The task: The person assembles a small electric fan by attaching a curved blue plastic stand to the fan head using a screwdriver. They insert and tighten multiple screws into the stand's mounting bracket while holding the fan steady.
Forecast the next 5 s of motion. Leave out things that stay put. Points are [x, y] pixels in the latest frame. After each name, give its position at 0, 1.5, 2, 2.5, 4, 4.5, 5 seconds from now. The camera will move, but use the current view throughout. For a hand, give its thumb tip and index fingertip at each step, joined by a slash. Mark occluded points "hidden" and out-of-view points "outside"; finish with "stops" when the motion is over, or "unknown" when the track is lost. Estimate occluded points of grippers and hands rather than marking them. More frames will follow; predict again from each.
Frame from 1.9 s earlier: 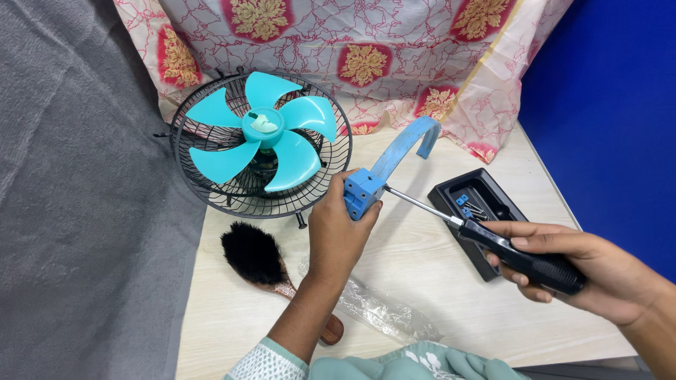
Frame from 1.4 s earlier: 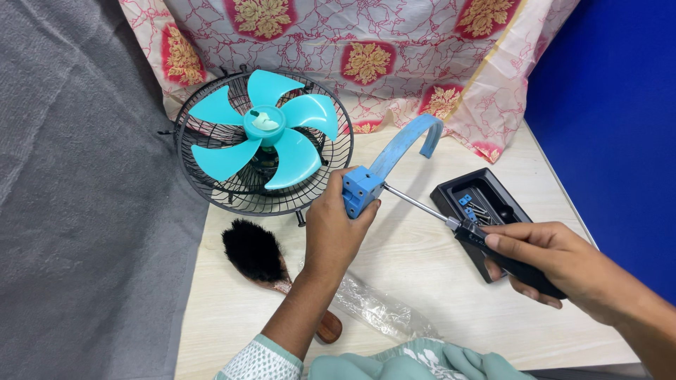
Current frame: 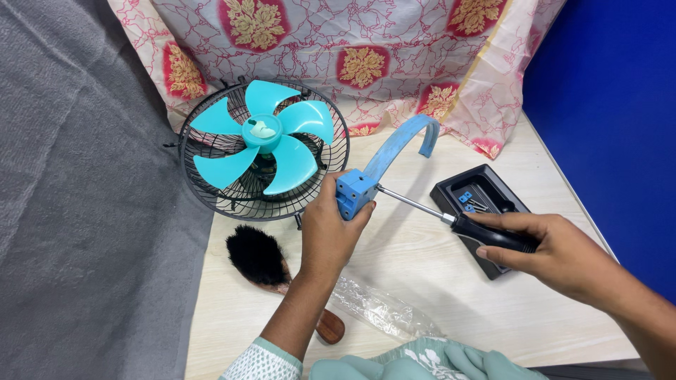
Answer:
black-handled screwdriver: [465, 226] [457, 232] [458, 227] [457, 228] [447, 231] [463, 224] [459, 228]
right hand: [478, 254]/[470, 222] [461, 240]/[465, 255] [476, 235]/[472, 249] [467, 238]/[467, 254] [456, 252]/[444, 220] [499, 219]/[475, 238] [460, 250]/[451, 209]

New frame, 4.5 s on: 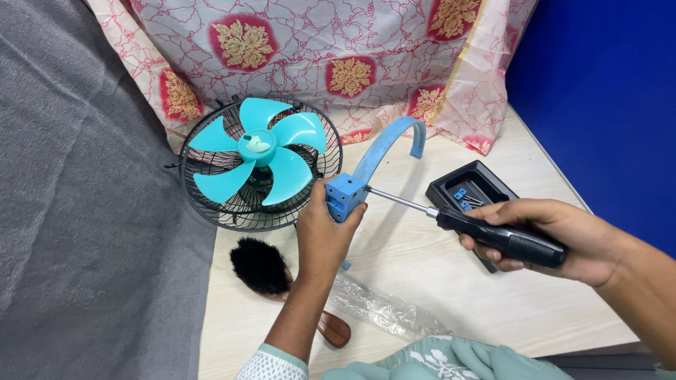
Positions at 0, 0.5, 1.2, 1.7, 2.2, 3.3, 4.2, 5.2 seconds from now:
black-handled screwdriver: [455, 220] [451, 224] [447, 228] [447, 226] [442, 235] [456, 243] [449, 232] [453, 222]
right hand: [489, 212]/[468, 232] [453, 245]/[441, 206] [460, 221]/[443, 244] [453, 237]/[457, 248] [448, 249]/[435, 231] [459, 225]/[435, 229] [435, 247]/[439, 234] [452, 244]/[442, 217]

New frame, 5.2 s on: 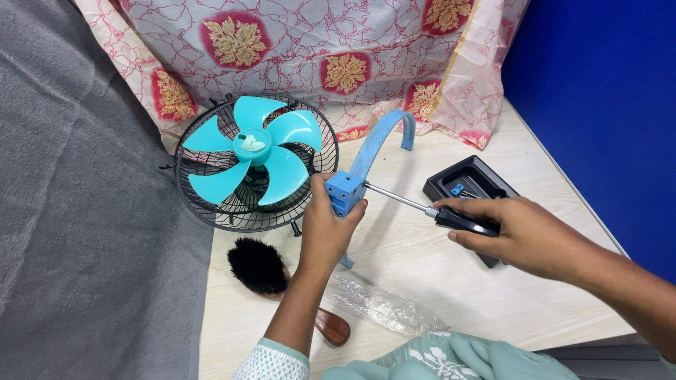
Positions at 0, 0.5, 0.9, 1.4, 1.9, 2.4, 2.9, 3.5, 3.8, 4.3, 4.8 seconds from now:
curved blue plastic fan stand: [350, 187] [347, 186] [343, 180] [360, 158] [424, 176] [465, 176] [485, 174] [481, 174] [473, 173] [462, 177] [457, 160]
black-handled screwdriver: [450, 217] [448, 218] [432, 203] [464, 194] [477, 163] [508, 152] [537, 155] [533, 158] [527, 156] [515, 164] [508, 138]
left hand: [366, 202]/[339, 180] [363, 204]/[336, 178] [353, 207]/[333, 173] [371, 185]/[347, 144] [420, 198]/[393, 141] [450, 204]/[439, 153] [460, 214]/[462, 181] [472, 214]/[458, 189] [471, 209]/[465, 187] [449, 202]/[450, 187] [433, 181]/[433, 162]
right hand: [449, 239]/[439, 213] [465, 224]/[449, 228] [442, 231]/[428, 195] [471, 212]/[464, 191] [463, 185]/[464, 170] [491, 179]/[489, 159] [516, 171]/[520, 177] [513, 175]/[510, 181] [504, 175]/[502, 179] [489, 179]/[488, 184] [492, 159]/[483, 158]

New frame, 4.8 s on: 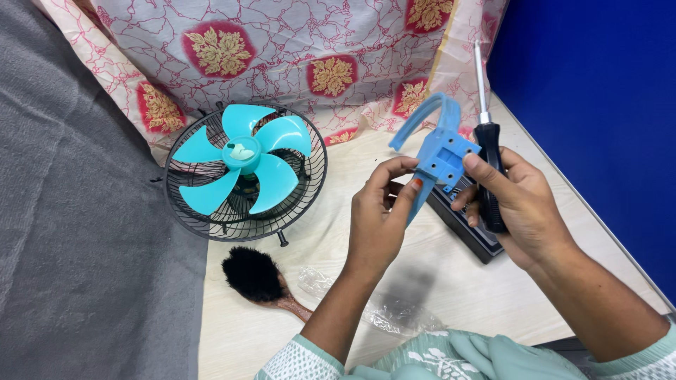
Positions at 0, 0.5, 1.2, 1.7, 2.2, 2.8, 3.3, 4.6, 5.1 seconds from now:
curved blue plastic fan stand: [439, 160] [331, 165] [331, 178] [332, 193] [335, 191] [342, 187] [339, 184] stops
black-handled screwdriver: [488, 137] [439, 199] [420, 211] [419, 217] [414, 210] [434, 217] [430, 211] [425, 215] [424, 208]
left hand: [417, 182]/[416, 163] [327, 189]/[324, 178] [330, 199]/[315, 186] [353, 215]/[320, 168] [352, 210]/[329, 170] [344, 213]/[336, 158] [340, 193]/[315, 150] [340, 197]/[319, 180] [340, 197]/[320, 181]
right hand: [473, 158]/[465, 157] [441, 215]/[439, 227] [423, 234]/[430, 211] [441, 213]/[425, 219] [437, 232]/[420, 200] [464, 224]/[445, 215] [455, 244]/[440, 202] [457, 207]/[434, 222] [467, 242]/[442, 209]

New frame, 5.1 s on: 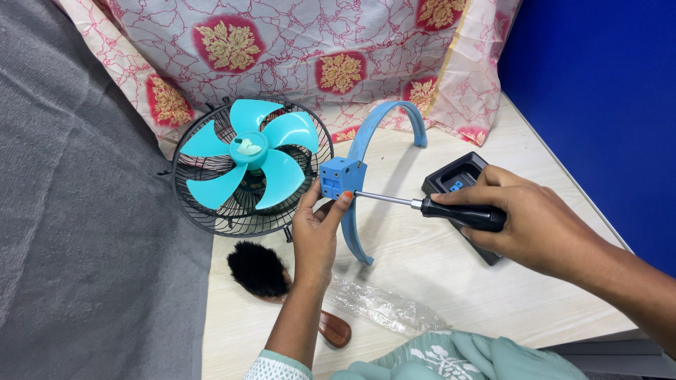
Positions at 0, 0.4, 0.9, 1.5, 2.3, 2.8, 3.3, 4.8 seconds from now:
curved blue plastic fan stand: [346, 178] [349, 182] [347, 184] [349, 178] [351, 181] [351, 182] [351, 180] [412, 198]
black-handled screwdriver: [434, 207] [438, 214] [430, 215] [434, 210] [433, 212] [437, 214] [443, 206] [443, 181]
left hand: [349, 194]/[329, 177] [353, 200]/[332, 182] [350, 199]/[332, 183] [351, 193]/[333, 175] [355, 198]/[334, 182] [355, 199]/[336, 180] [355, 199]/[339, 181] [405, 206]/[406, 175]
right hand: [477, 242]/[452, 208] [469, 216]/[443, 217] [459, 246]/[431, 209] [464, 218]/[439, 206] [459, 240]/[442, 213] [463, 214]/[445, 207] [495, 234]/[460, 194] [421, 204]/[419, 180]

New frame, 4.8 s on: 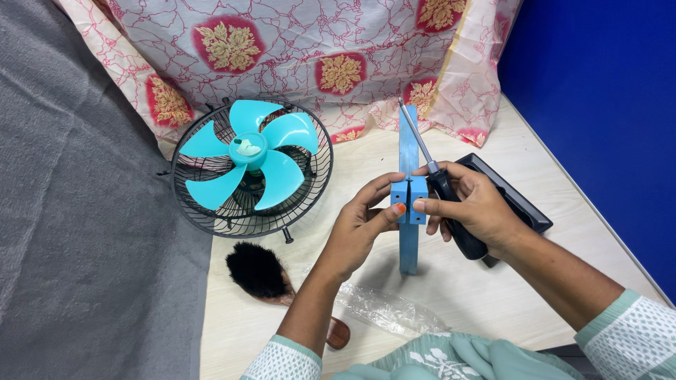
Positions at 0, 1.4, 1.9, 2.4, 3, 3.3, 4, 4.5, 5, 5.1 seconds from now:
curved blue plastic fan stand: [409, 198] [374, 141] [306, 162] [329, 178] [337, 189] [338, 190] [338, 186] [334, 177] [336, 186] [336, 188]
black-handled screwdriver: [439, 182] [433, 144] [457, 161] [432, 207] [420, 222] [420, 223] [418, 214] [415, 209] [421, 214] [423, 218]
black plastic screw tray: [485, 206] [494, 228] stops
left hand: [402, 206]/[402, 176] [340, 131]/[359, 125] [270, 169]/[301, 165] [294, 183]/[327, 180] [303, 191]/[338, 188] [304, 192]/[339, 188] [300, 186]/[330, 194] [292, 180]/[324, 183] [303, 188]/[320, 172] [300, 188]/[322, 176]
right hand: [417, 204]/[416, 180] [421, 143]/[401, 125] [430, 180]/[434, 154] [453, 230]/[408, 189] [427, 242]/[405, 213] [427, 245]/[405, 216] [431, 238]/[398, 201] [417, 230]/[389, 193] [427, 233]/[406, 199] [422, 232]/[406, 201]

